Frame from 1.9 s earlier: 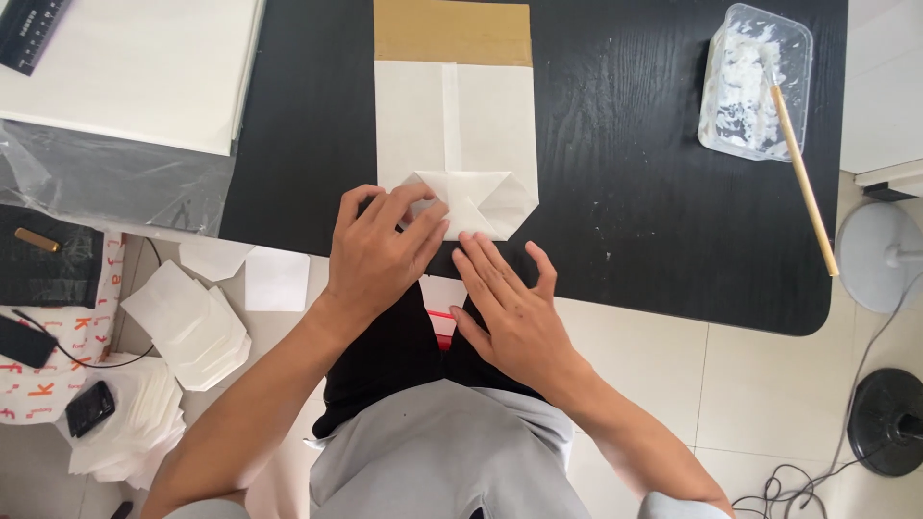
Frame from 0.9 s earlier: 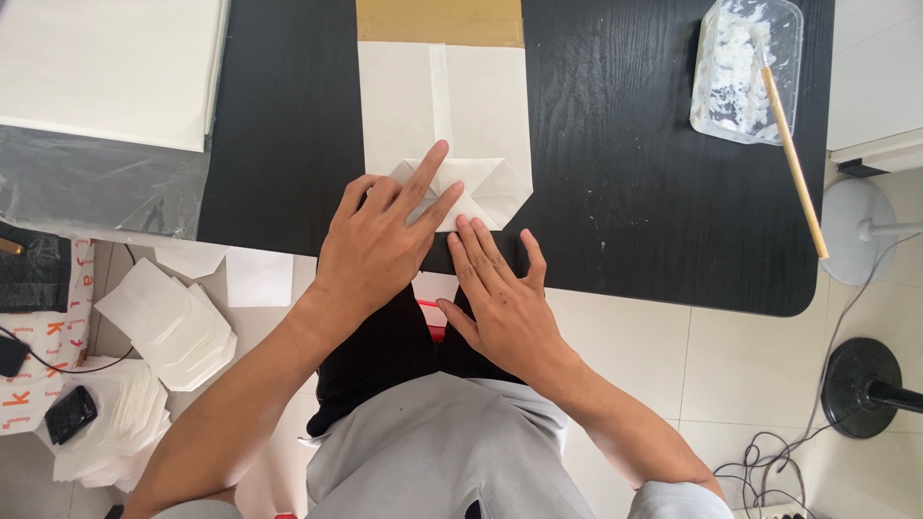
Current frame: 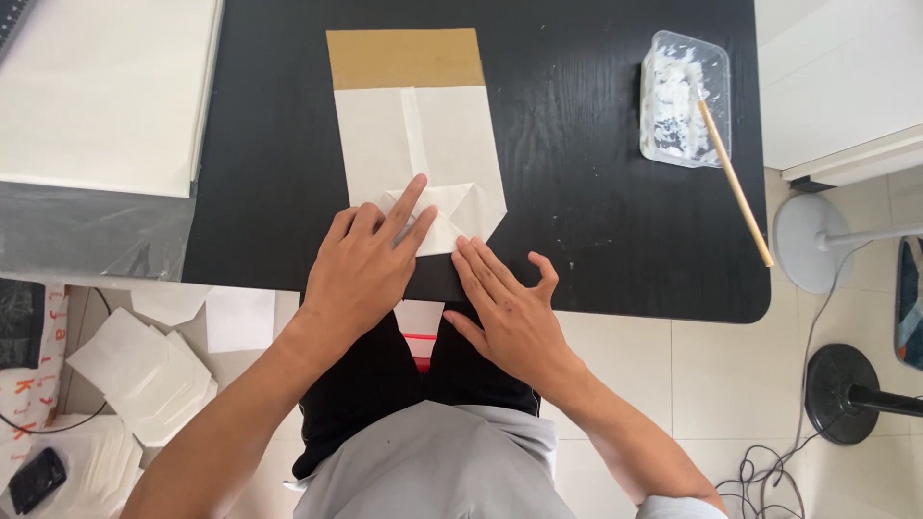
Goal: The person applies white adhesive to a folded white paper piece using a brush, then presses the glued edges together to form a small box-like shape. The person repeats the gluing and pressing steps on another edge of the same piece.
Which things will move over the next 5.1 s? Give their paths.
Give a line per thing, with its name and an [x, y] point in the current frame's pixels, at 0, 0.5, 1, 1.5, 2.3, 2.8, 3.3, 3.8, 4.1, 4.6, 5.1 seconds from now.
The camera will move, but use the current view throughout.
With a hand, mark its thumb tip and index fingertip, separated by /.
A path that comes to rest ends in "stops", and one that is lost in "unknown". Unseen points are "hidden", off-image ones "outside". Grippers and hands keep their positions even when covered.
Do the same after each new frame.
white paper bag: [421, 166] [423, 165] [421, 167] [426, 165] [429, 161] [419, 167] [422, 163] [420, 161] [423, 165] [431, 179] [452, 249]
brown cardboard template: [405, 59] [412, 59] [411, 66] [423, 62] [433, 59] [408, 64] [408, 58] [408, 56] [412, 59] [413, 73] [441, 142]
left hand: [411, 243]/[432, 212] [402, 240]/[430, 210] [405, 241]/[431, 211] [419, 210]/[409, 169] [423, 207]/[413, 166] [395, 193]/[396, 178] [395, 188]/[399, 177] [400, 190]/[399, 178] [425, 215]/[407, 195] [443, 242]/[439, 224] [438, 319]/[453, 311]
right hand: [444, 311]/[454, 253] [450, 298]/[457, 256] [443, 212]/[438, 170] [431, 204]/[432, 181] [436, 205]/[442, 181] [451, 211]/[438, 184] [445, 221]/[433, 203] [446, 219]/[439, 195] [452, 208]/[450, 185] [455, 235]/[457, 223] [491, 314]/[486, 310]

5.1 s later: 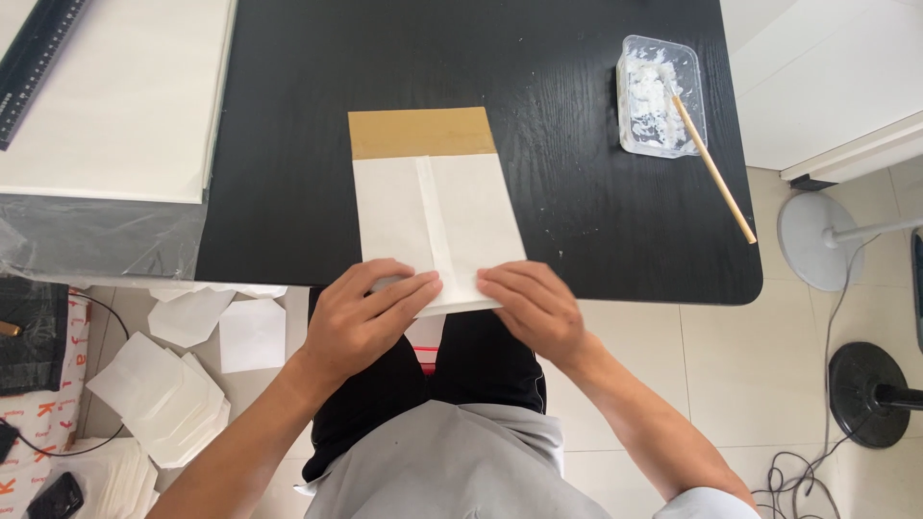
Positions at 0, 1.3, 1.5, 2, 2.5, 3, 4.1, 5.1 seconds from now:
white paper bag: [437, 231] [415, 187] [415, 185] [418, 187] [437, 227] [458, 234] [419, 250] [666, 139]
brown cardboard template: [421, 133] [383, 98] [384, 93] [387, 93] [411, 130] [420, 140] [253, 205] [184, 133]
left hand: [428, 298]/[440, 288] [409, 215]/[416, 215] [411, 216]/[417, 215] [437, 283]/[433, 243] [419, 296]/[433, 300] [461, 312]/[457, 314] [226, 215]/[214, 241] outside/[9, 166]
right hand: [477, 291]/[472, 286] [467, 242]/[472, 188] [455, 235]/[453, 186] [451, 262]/[452, 233] [499, 281]/[492, 287] [519, 306]/[496, 255] [506, 295]/[502, 279] [676, 221]/[679, 230]

